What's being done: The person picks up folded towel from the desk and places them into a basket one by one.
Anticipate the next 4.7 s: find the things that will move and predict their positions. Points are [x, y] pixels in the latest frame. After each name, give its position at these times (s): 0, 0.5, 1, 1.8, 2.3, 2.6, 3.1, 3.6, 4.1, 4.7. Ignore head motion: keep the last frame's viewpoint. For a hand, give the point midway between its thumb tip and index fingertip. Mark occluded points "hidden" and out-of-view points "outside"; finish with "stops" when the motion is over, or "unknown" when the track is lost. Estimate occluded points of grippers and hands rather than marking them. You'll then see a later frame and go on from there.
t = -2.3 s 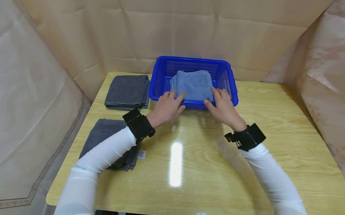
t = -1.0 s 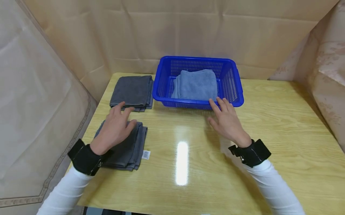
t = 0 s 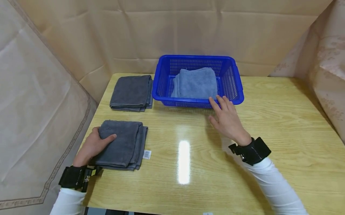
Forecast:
folded dark gray towel: [120, 144] [124, 144] [140, 147] [155, 147] [163, 148] [168, 148] [175, 147] [177, 146] [179, 147] [185, 149]
left hand: [107, 131] [108, 130] [123, 132] [138, 131] [150, 133] [155, 133] [163, 132] [167, 132] [168, 132] [174, 136]
right hand: [211, 107] [211, 107] [211, 107] [211, 107] [211, 107] [213, 107] [215, 122] [212, 133] [202, 137] [200, 138]

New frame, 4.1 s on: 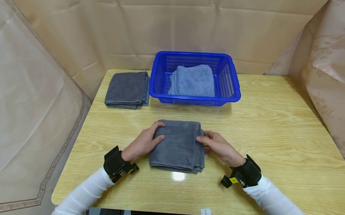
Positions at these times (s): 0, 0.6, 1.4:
folded dark gray towel: [178, 145] [183, 148] [197, 97]
left hand: [166, 130] [171, 134] [180, 90]
right hand: [199, 134] [198, 135] [218, 86]

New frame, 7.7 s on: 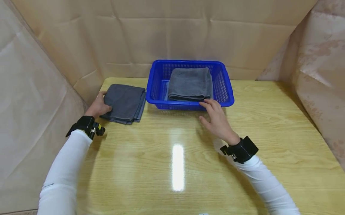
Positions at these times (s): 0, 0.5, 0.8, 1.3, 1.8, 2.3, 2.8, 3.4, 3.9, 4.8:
folded dark gray towel: [124, 103] [122, 111] [120, 114] [120, 121] [127, 127] [138, 131] [145, 134] [158, 138] [169, 140] [175, 142]
left hand: [108, 99] [106, 106] [104, 109] [104, 116] [111, 122] [123, 126] [130, 126] [143, 128] [155, 129] [161, 131]
right hand: [201, 110] [201, 110] [201, 110] [201, 110] [201, 110] [201, 110] [201, 111] [202, 121] [200, 125] [190, 134]

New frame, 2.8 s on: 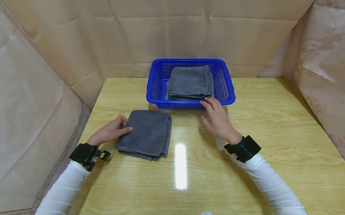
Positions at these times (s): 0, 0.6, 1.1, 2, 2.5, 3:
folded dark gray towel: [146, 134] [159, 137] [171, 140] [176, 142] [177, 140] [182, 113]
left hand: [131, 126] [144, 128] [155, 129] [162, 130] [162, 128] [163, 105]
right hand: [202, 109] [203, 120] [201, 124] [192, 133] [194, 130] [206, 105]

